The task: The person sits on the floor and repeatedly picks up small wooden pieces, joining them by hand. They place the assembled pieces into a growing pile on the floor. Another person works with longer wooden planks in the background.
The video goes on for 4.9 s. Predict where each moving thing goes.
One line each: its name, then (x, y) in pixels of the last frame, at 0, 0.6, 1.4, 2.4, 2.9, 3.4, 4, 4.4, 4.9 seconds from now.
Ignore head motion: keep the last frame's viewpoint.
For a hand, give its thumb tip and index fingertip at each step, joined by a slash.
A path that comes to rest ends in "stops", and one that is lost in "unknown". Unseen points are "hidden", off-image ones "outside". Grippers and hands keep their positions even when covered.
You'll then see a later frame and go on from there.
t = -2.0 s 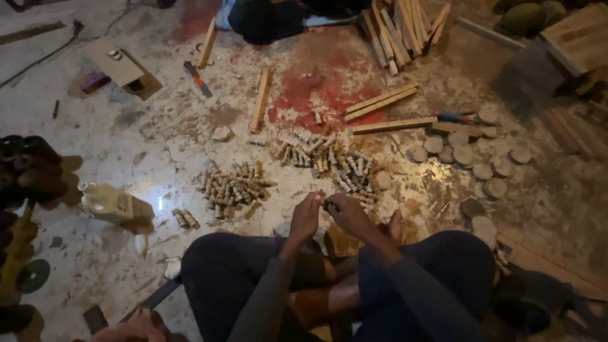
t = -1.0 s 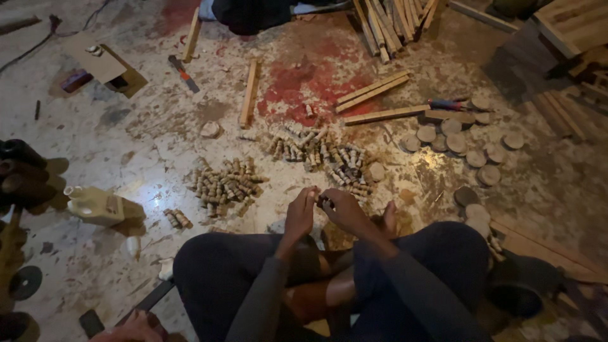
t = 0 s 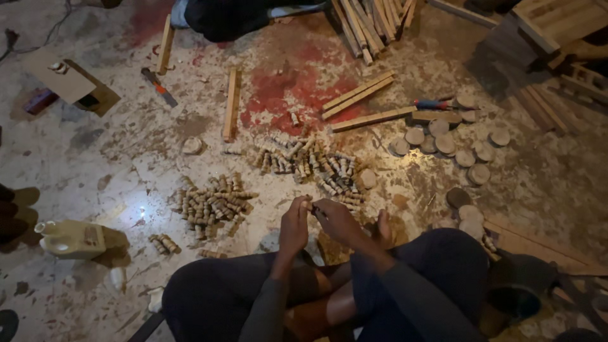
small turned wooden piece: (312, 206) (311, 204) (313, 205) (313, 204) (310, 208) (313, 203) (314, 206) (311, 204) (320, 187)
left hand: (305, 203)/(309, 198) (304, 201)/(308, 195) (307, 203)/(309, 196) (306, 201)/(310, 196) (304, 198)/(308, 193) (307, 198)/(310, 193) (305, 200)/(308, 194) (304, 198)/(307, 191) (282, 186)/(291, 177)
right hand: (316, 212)/(314, 207) (313, 210)/(311, 206) (309, 208)/(304, 209) (311, 210)/(309, 208) (310, 213)/(310, 211) (317, 209)/(316, 204) (310, 211)/(308, 208) (314, 208)/(312, 205) (318, 192)/(320, 184)

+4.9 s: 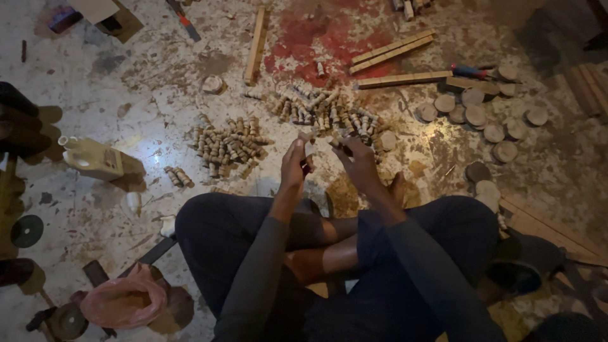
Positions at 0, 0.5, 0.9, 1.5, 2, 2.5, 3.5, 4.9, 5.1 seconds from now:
small turned wooden piece: (336, 144) (328, 143) (329, 158) (322, 160) (322, 156) (322, 156) (325, 154) (330, 162) (329, 162)
left hand: (299, 136)/(308, 129) (305, 139)/(319, 134) (323, 153)/(324, 146) (314, 154)/(318, 150) (312, 150)/(316, 148) (312, 150)/(317, 149) (316, 151)/(319, 148) (325, 162)/(323, 155) (324, 161)/(322, 157)
right hand: (334, 149)/(337, 142) (331, 152)/(335, 144) (325, 161)/(321, 163) (324, 164)/(322, 160) (325, 158)/(322, 163) (326, 161)/(329, 157) (329, 158)/(327, 152) (329, 167)/(326, 162) (330, 166)/(330, 159)

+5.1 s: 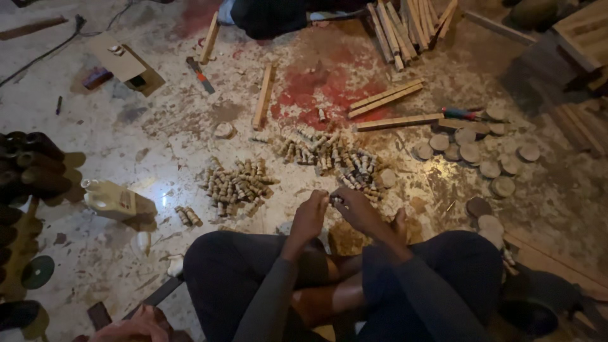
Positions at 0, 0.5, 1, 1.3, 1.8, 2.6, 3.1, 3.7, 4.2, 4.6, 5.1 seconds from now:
left hand: (328, 198)/(325, 194) (320, 190)/(322, 189) (318, 187)/(320, 187) (318, 187)/(320, 186) (315, 185)/(320, 185) (324, 192)/(324, 187) (317, 190)/(320, 193) (326, 197)/(326, 193) (318, 192)/(321, 193) (321, 193)/(325, 193) (324, 196)/(327, 191)

